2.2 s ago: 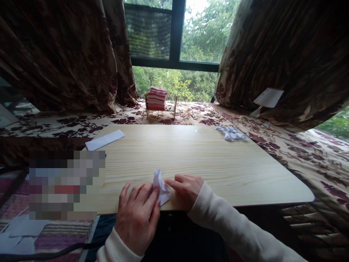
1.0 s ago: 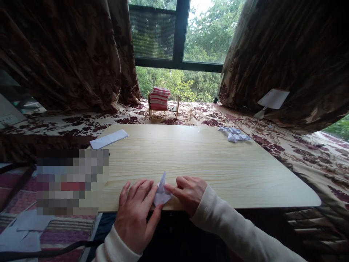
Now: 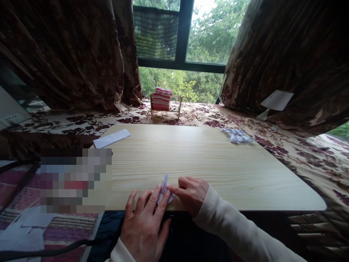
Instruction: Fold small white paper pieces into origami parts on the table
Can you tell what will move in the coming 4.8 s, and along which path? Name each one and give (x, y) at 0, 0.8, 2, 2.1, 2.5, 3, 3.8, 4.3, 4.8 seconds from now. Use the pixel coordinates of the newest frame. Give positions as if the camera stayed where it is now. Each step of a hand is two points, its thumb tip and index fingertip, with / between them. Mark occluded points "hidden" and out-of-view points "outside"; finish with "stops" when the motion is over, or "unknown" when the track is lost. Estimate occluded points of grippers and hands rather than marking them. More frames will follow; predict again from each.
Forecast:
right hand: (176, 193)/(167, 188) (181, 189)/(169, 184) (171, 181)/(167, 182) (170, 180)/(166, 182) (169, 181)/(163, 182) (173, 187)/(164, 183) (171, 187)/(164, 184) (172, 188)/(166, 184) (176, 186)/(164, 180)

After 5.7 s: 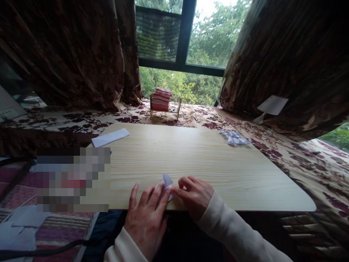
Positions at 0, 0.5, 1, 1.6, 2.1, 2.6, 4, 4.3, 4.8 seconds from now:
left hand: (170, 211)/(173, 189) (162, 205)/(165, 187) (164, 198)/(165, 183) (164, 198)/(166, 183) (163, 198)/(165, 184) (162, 198)/(166, 184) (171, 211)/(171, 189) (174, 210)/(171, 187) (171, 209)/(170, 187)
right hand: (180, 192)/(174, 191) (176, 191)/(172, 189) (173, 192)/(169, 188) (172, 183)/(170, 183) (171, 180)/(168, 181) (172, 189)/(171, 187) (177, 194)/(168, 189) (178, 197)/(168, 190) (175, 184)/(164, 179)

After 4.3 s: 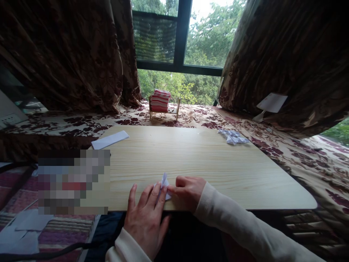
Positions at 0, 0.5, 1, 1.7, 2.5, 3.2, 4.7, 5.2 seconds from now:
left hand: (172, 211)/(170, 188) (170, 210)/(169, 188) (169, 210)/(167, 189) (169, 208)/(168, 189) (166, 208)/(168, 188) (166, 209)/(168, 191) (161, 208)/(165, 195) (163, 207)/(168, 195)
right hand: (177, 197)/(167, 190) (173, 185)/(162, 180) (167, 187)/(163, 188) (172, 187)/(165, 188) (172, 187)/(165, 187) (175, 192)/(173, 191) (167, 190)/(162, 186) (168, 188)/(167, 189)

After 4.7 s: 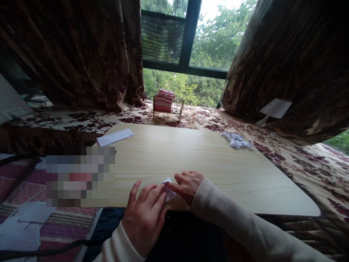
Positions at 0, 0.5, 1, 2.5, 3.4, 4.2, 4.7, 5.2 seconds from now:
small folded white paper: (168, 188) (169, 188) (169, 191) (172, 190) (173, 191) (175, 190) (176, 190) (176, 187)
left hand: (167, 207)/(171, 194) (169, 206)/(174, 194) (169, 205)/(173, 195) (172, 210)/(177, 197) (168, 184)/(174, 177) (170, 189)/(175, 182) stops
right hand: (173, 190)/(167, 186) (174, 188)/(172, 188) (180, 193)/(170, 189) (182, 204)/(174, 194) (180, 195)/(173, 188) (179, 194)/(173, 187) (183, 194)/(175, 184) (183, 191)/(177, 180)

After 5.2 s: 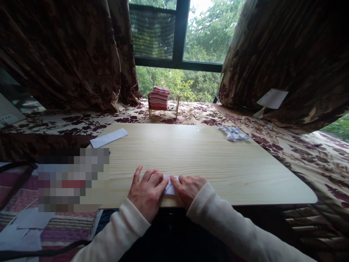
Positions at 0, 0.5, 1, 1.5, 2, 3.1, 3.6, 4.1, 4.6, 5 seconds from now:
small folded white paper: (171, 185) (169, 187) (167, 186) (169, 188) (168, 186) (176, 135) (176, 137) (175, 137) (171, 130) (168, 128)
left hand: (163, 187)/(170, 180) (159, 190)/(169, 177) (164, 196)/(168, 181) (165, 196)/(168, 182) (163, 178)/(163, 174) (169, 133)/(168, 133) (172, 135)/(171, 142) (171, 135)/(170, 142) (169, 133)/(169, 139) (169, 131)/(171, 141)
right hand: (178, 188)/(172, 178) (177, 187)/(172, 179) (176, 188)/(173, 180) (179, 195)/(167, 178) (172, 180)/(174, 174) (174, 132)/(174, 138) (176, 134)/(175, 141) (174, 132)/(173, 138) (173, 130)/(174, 138) (171, 129)/(172, 139)

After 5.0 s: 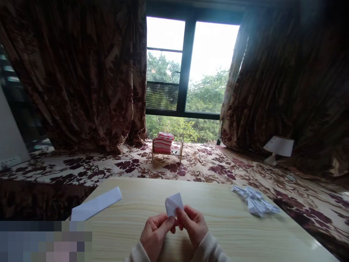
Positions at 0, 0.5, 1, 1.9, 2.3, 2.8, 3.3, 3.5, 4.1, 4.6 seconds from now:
small folded white paper: (174, 205) (171, 221) (174, 225) (178, 229) (174, 217) (176, 213) (174, 210) (174, 208) (175, 211) (171, 220)
left hand: (175, 216)/(178, 231) (170, 212)/(174, 218) (173, 216)/(175, 228) (174, 218)/(174, 232) (173, 215)/(171, 225) (172, 216)/(171, 225) (171, 213)/(171, 223) (173, 214)/(174, 218) (171, 216)/(169, 226) (173, 215)/(175, 220)
right hand: (178, 208)/(178, 221) (176, 216)/(175, 225) (178, 212)/(176, 222) (180, 210)/(179, 221) (181, 210)/(181, 224) (181, 211)/(182, 224) (180, 210)/(180, 224) (177, 213)/(180, 223) (181, 213)/(180, 226) (176, 217)/(175, 228)

